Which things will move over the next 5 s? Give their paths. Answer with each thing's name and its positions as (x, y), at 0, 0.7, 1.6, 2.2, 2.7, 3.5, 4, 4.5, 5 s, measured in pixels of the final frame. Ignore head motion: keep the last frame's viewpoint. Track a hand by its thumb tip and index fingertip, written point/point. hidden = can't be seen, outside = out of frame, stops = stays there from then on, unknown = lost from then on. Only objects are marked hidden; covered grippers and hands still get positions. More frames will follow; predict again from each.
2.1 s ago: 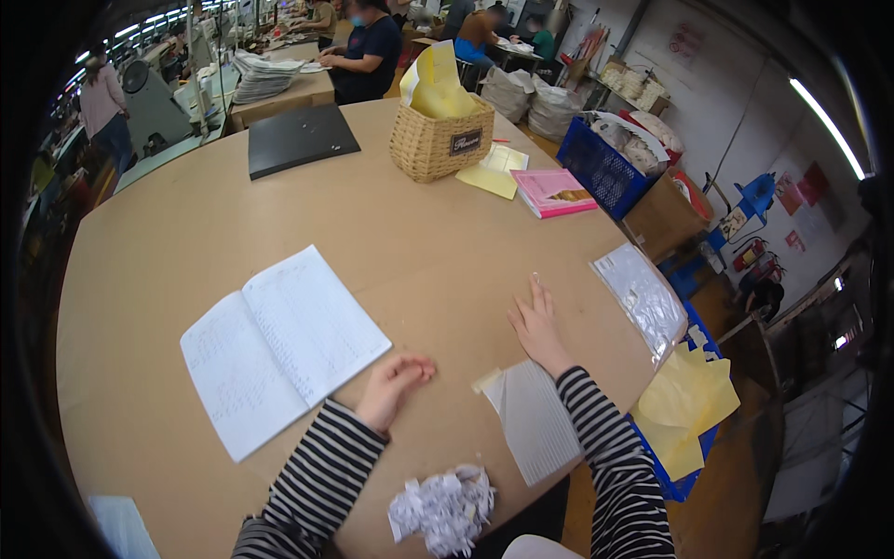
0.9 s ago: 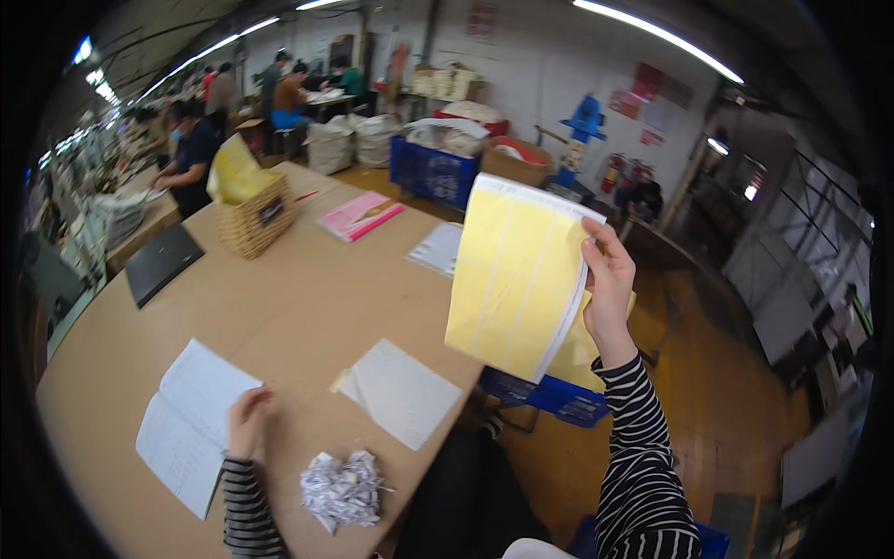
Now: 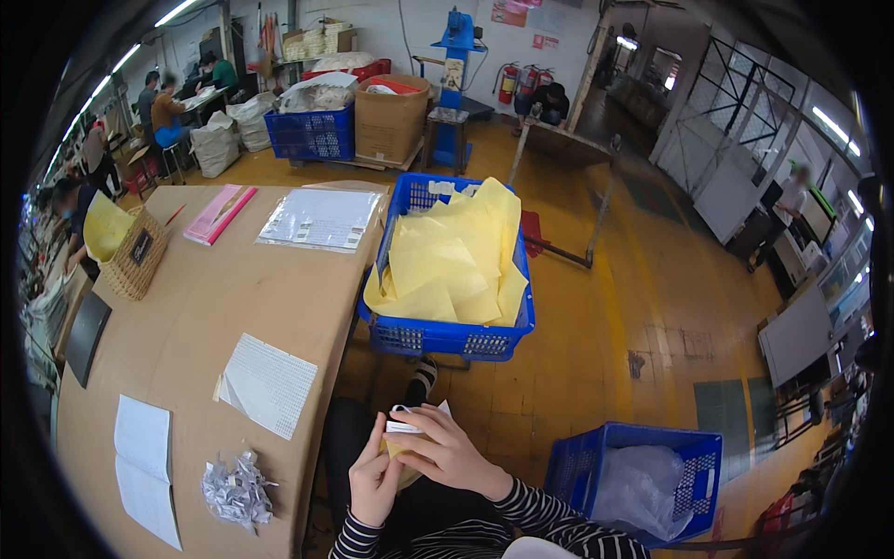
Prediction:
yellow label backing sheet: (408, 447) (389, 482) (402, 494) (430, 449) (393, 466) (394, 448) (390, 446) (369, 426) (483, 399)
wad of white sticker trim strips: hidden hidden hidden hidden hidden (415, 420) (462, 392) (582, 358) (484, 397)
left hand: (399, 455)/(397, 449) (383, 470)/(383, 457) (358, 469)/(354, 443) (361, 450)/(349, 424) (389, 455)/(384, 439) (386, 439)/(382, 426) (344, 434)/(342, 425) (318, 431)/(314, 422) (447, 432)/(450, 419)
right hand: (408, 451)/(397, 428) (386, 457)/(383, 445) (375, 458)/(370, 445) (374, 451)/(369, 442) (395, 441)/(392, 432) (437, 414)/(425, 412) (504, 388)/(490, 381) (608, 380)/(593, 368) (459, 433)/(461, 414)

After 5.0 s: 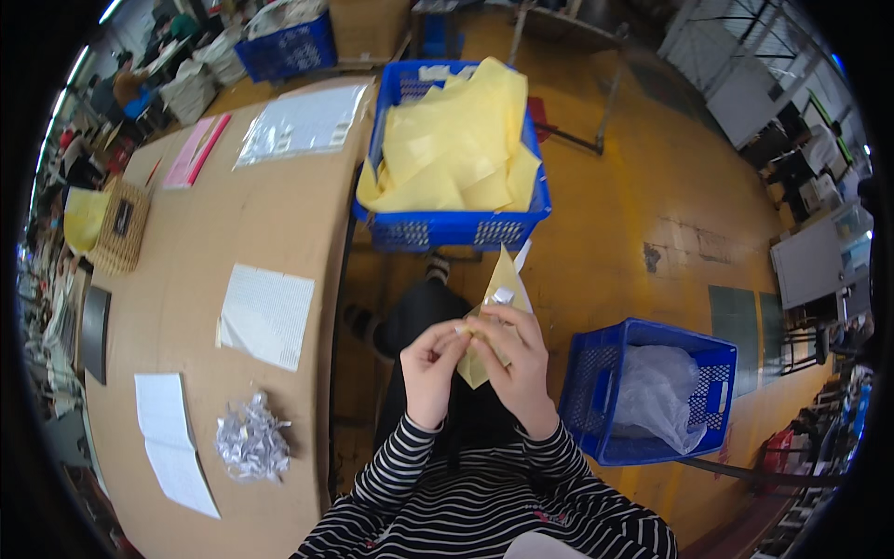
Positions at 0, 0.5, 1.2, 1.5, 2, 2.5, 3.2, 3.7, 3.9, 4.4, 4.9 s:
yellow label backing sheet: (500, 300) (524, 304) (530, 294) (513, 296) (507, 292) (515, 288) (482, 288) (474, 313) (480, 309) (485, 348) (473, 339)
wad of white sticker trim strips: (501, 296) (544, 299) (508, 295) (500, 317) (510, 333) (517, 330) (582, 316) (569, 336) (506, 335) (510, 321) (532, 301)
left hand: (462, 339)/(464, 323) (507, 337)/(506, 310) (475, 324)/(486, 302) (455, 310)/(466, 299) (464, 304)/(479, 299) (483, 327)/(487, 312) (445, 317)/(446, 309) (440, 337)/(445, 314) (448, 350)/(457, 317) (481, 320)/(483, 315) (461, 311)/(469, 304)
right hand: (475, 341)/(476, 318) (512, 335)/(518, 324) (482, 345)/(487, 343) (497, 347)/(502, 342) (506, 348)/(521, 345) (501, 330)/(509, 314) (603, 309)/(602, 302) (573, 323)/(578, 307) (496, 337)/(500, 317) (488, 320)/(488, 301) (542, 279)/(535, 268)

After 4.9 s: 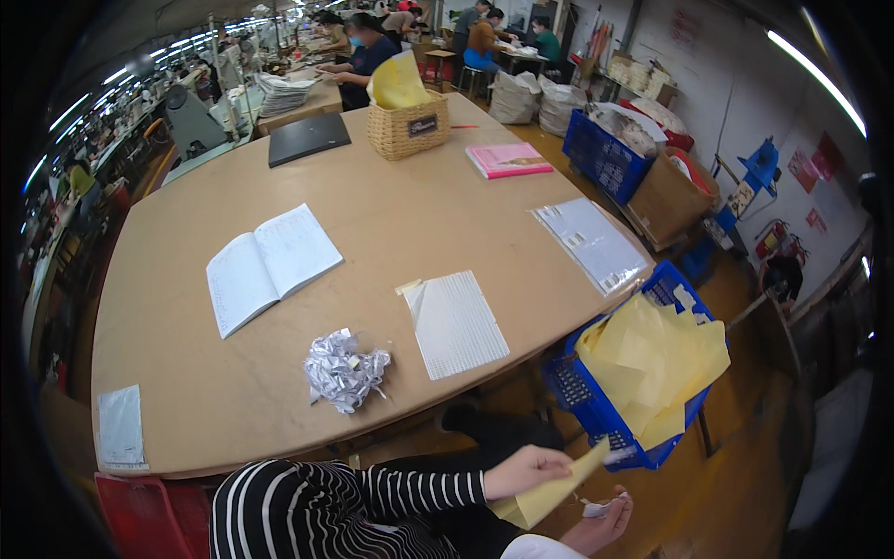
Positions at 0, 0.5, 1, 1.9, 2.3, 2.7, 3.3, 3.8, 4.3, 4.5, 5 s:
yellow label backing sheet: (552, 492) (557, 478) (542, 500) (543, 519) (521, 515) (536, 500) (551, 485) (521, 486) (514, 467) (483, 467) (563, 497)
wad of white sticker trim strips: (596, 507) (585, 510) (562, 500) (575, 514) (587, 514) (630, 555) outside hidden (610, 537) (534, 509) (599, 498)
left hand: (570, 472)/(573, 472) (556, 468)/(559, 470) (555, 487)/(559, 486) (524, 516)/(551, 503) (542, 484)/(539, 494) (540, 439)/(539, 450) (518, 393)/(526, 394) (492, 356)/(500, 352) (489, 378)/(496, 375) (462, 400)/(468, 397) (563, 489)/(598, 454)
right hand: (619, 501)/(620, 491) (570, 504)/(601, 504) (574, 492)/(577, 489) (562, 506)/(583, 490) (587, 517)/(593, 512) outside outside unknown

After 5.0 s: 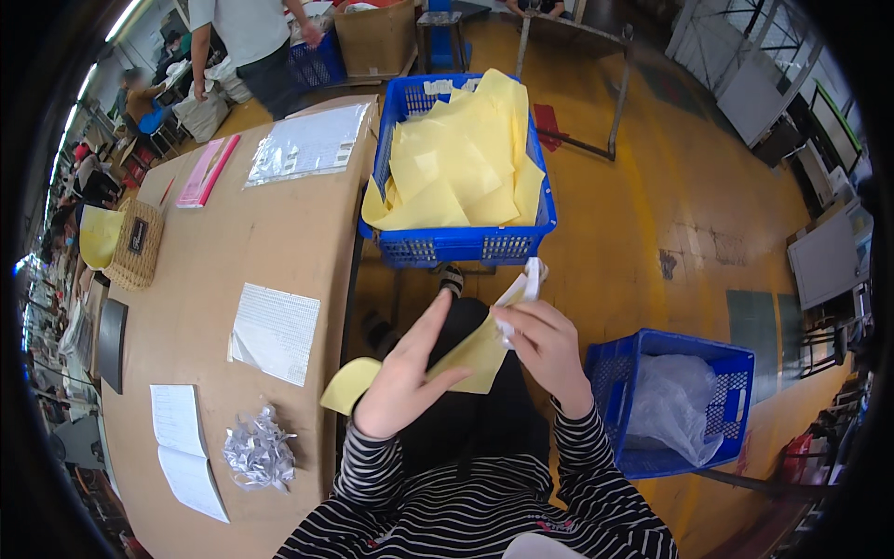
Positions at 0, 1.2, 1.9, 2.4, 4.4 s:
yellow label backing sheet: (472, 361) (459, 348) (426, 332) (389, 308) (629, 328)
wad of white sticker trim strips: (511, 321) (614, 310) (662, 307) (638, 335) (745, 340)
left hand: (456, 361)/(445, 303) (385, 300)/(424, 292) (342, 299)/(376, 287) (299, 301)/(332, 275) (568, 348)/(601, 351)
right hand: (510, 331)/(501, 313) (665, 325)/(655, 313) (704, 335)/(709, 298) (689, 362)/(686, 315) (747, 359)/(771, 337)

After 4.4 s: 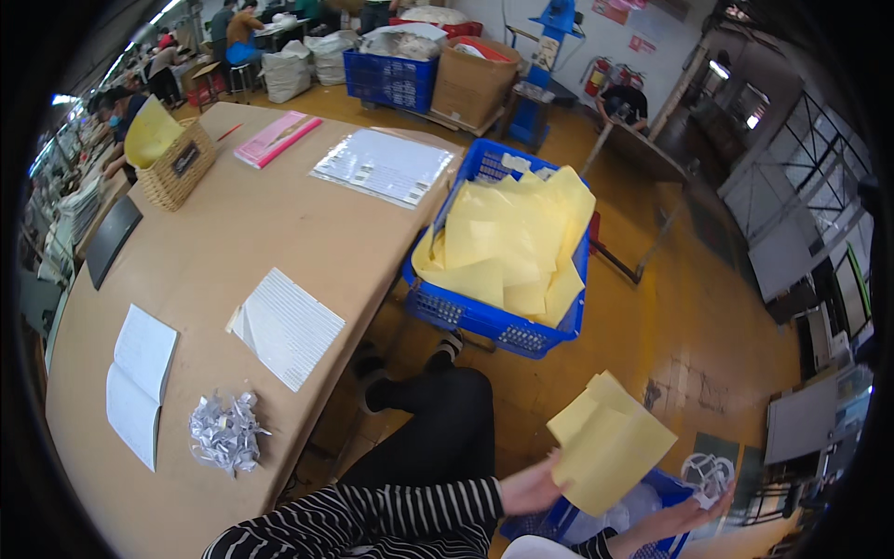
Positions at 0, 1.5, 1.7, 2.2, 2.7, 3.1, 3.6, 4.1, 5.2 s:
yellow label backing sheet: (609, 442) (455, 400) (460, 403) (447, 406) (458, 405) (460, 414) (460, 406) (445, 401) (443, 399)
wad of white sticker trim strips: (707, 477) (521, 349) (548, 362) (454, 405) (438, 404) (533, 351) (502, 404) (499, 389) (503, 384)
left hand: (550, 442)/(576, 454) (447, 455)/(452, 420) (446, 459)/(457, 428) (444, 473)/(463, 443) (444, 474)/(462, 444) (446, 470)/(466, 439) (446, 462)/(454, 424) (437, 429)/(422, 409) (450, 449)/(437, 409)
right hand: (704, 493)/(729, 479) (498, 372)/(499, 354) (529, 381)/(534, 362) (471, 421)/(460, 407) (452, 418)/(439, 410) (510, 381)/(507, 367) (496, 421)/(488, 407) (488, 415)/(481, 397) (494, 400)/(489, 387)

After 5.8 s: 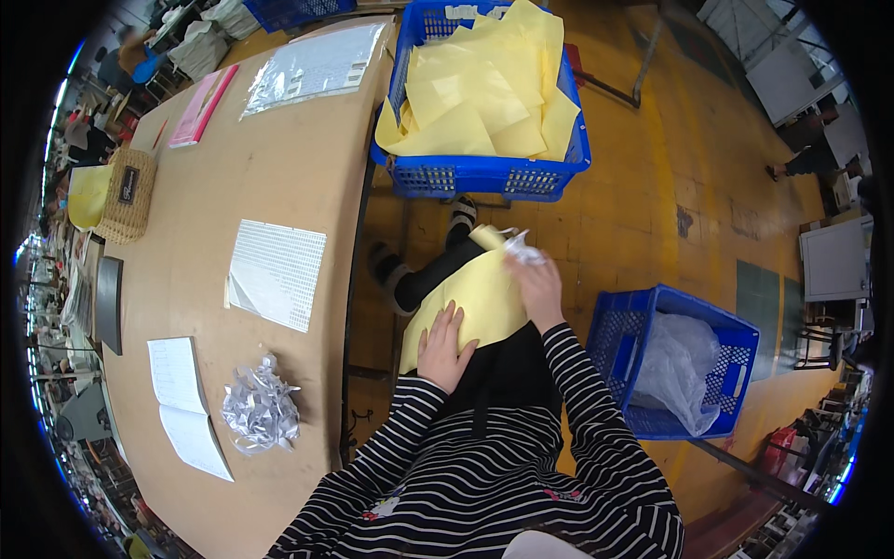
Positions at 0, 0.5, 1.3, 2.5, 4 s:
yellow label backing sheet: (472, 300) (484, 300) (439, 92) (444, 104) (444, 104)
wad of white sticker trim strips: (521, 249) (563, 244) (610, 311) (299, 443) (259, 404)
left hand: (474, 343)/(457, 310) (458, 358)/(451, 322) (516, 121)/(502, 97) (240, 452)/(250, 427) (285, 427)/(221, 409)
right hand: (521, 273)/(513, 261) (563, 264)/(558, 246) (619, 308)/(629, 287) (353, 471)/(308, 415) (374, 297)/(360, 289)

